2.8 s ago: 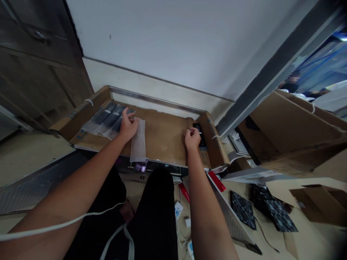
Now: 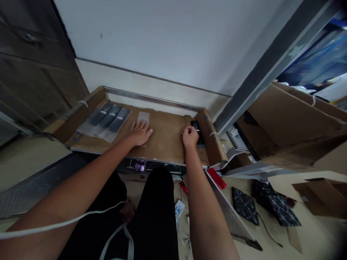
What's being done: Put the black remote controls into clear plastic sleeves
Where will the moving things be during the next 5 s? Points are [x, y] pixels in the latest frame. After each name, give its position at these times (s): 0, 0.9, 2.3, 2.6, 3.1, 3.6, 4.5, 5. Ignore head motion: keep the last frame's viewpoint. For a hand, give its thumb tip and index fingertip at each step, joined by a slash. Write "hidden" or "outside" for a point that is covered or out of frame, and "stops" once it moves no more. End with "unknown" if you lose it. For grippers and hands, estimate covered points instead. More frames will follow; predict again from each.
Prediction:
clear plastic sleeve: [116, 125] [116, 125] [164, 130] [175, 131] [175, 130] [181, 127] [153, 126] [143, 126]
black remote control: [119, 120] [119, 120] [161, 123] [174, 124] [175, 125] [181, 129] [179, 126] [179, 125]
left hand: [151, 130]/[148, 123] [155, 133]/[149, 123] [164, 116]/[157, 113] [169, 109]/[168, 115] [172, 103]/[169, 114] [185, 109]/[179, 115] unknown
right hand: [186, 129]/[185, 128] [186, 129]/[185, 129] [177, 128]/[173, 133] [172, 135]/[171, 133] [169, 137]/[171, 137] [169, 137]/[174, 136] [175, 134]/[179, 130] [175, 133]/[178, 130]

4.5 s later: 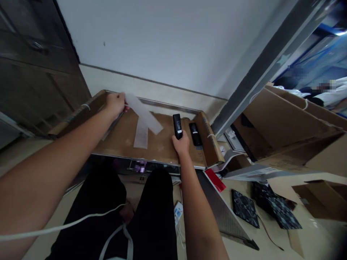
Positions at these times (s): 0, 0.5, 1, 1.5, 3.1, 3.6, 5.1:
clear plastic sleeve: [153, 128] [143, 128] [143, 133] stops
black remote control: [178, 128] [178, 127] [177, 128] [178, 128] [187, 134] stops
right hand: [174, 135]/[177, 132] [174, 135]/[177, 132] [174, 136]/[176, 133] [175, 133]/[183, 126] unknown

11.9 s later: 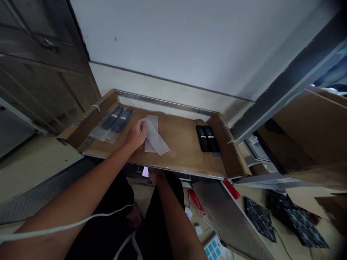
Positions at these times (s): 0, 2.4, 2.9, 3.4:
left hand: [145, 125]/[146, 124] [143, 128]/[143, 127] [144, 135]/[143, 132] [144, 136]/[144, 134]

